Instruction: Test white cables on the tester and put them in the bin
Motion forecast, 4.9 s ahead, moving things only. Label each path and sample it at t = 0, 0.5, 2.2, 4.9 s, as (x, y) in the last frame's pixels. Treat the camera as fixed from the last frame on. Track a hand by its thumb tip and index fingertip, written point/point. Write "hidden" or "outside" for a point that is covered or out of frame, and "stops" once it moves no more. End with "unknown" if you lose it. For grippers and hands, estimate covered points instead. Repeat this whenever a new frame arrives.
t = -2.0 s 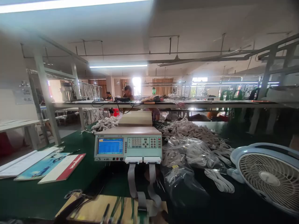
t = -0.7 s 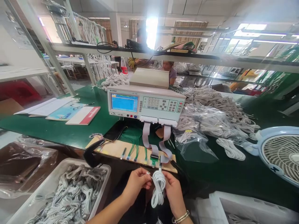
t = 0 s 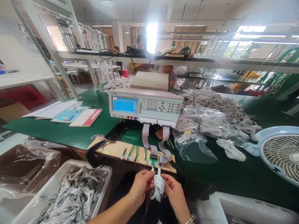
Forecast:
left hand: (154, 171)/(151, 177) (154, 170)/(150, 177) (152, 165)/(155, 172) unknown
right hand: (161, 179)/(159, 176) (160, 179)/(159, 177) (155, 173)/(156, 175) unknown

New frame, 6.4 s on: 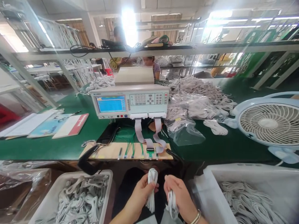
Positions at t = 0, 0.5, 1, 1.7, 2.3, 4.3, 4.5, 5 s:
coiled white cable: (151, 187) (155, 188) (161, 179) (160, 179) (159, 178) hidden hidden hidden
coiled white cable: (172, 202) (185, 191) (169, 187) (170, 188) (172, 191) (131, 182) (140, 181) (155, 177)
left hand: (155, 182)/(156, 177) (154, 171)/(154, 176) (153, 163)/(153, 168) (152, 164)/(151, 167) (152, 162)/(151, 167) (137, 187)/(136, 175) (145, 182)/(144, 169) (159, 185)/(155, 166)
right hand: (167, 175)/(167, 189) (160, 180)/(159, 176) (159, 164)/(157, 164) (161, 163)/(159, 163) (162, 167)/(160, 166) (133, 169)/(136, 161) (144, 176)/(145, 174) (157, 175)/(155, 175)

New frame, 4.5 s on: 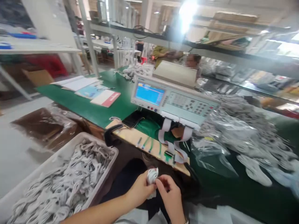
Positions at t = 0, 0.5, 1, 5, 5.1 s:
coiled white cable: (152, 180) (168, 186) (178, 194) hidden hidden
left hand: (157, 185)/(159, 172) (171, 197)/(171, 176) (180, 193)/(178, 188) unknown
right hand: (158, 179)/(159, 177) (172, 186)/(169, 184) (176, 177)/(172, 173) outside outside

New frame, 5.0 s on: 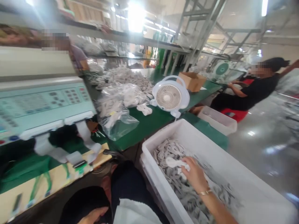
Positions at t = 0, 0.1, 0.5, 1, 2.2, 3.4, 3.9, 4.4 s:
coiled white cable: (175, 163) (160, 156) (91, 201) (82, 198) (88, 187) (86, 177) hidden hidden
coiled white cable: (185, 169) (174, 162) (114, 184) (104, 201) (100, 193) hidden hidden (60, 205)
right hand: (183, 168)/(180, 164) (174, 161)/(171, 157) (116, 173)/(103, 171) (92, 179)/(93, 177) (88, 167)/(87, 168) (83, 169)/(84, 172) unknown

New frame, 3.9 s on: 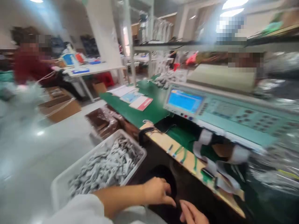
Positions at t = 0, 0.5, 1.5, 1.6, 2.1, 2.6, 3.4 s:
coiled white cable: hidden (183, 192) outside outside outside outside outside
left hand: (170, 207)/(168, 196) (182, 194)/(178, 201) outside outside outside/(200, 214) outside/(206, 219) (206, 199)/(202, 204)

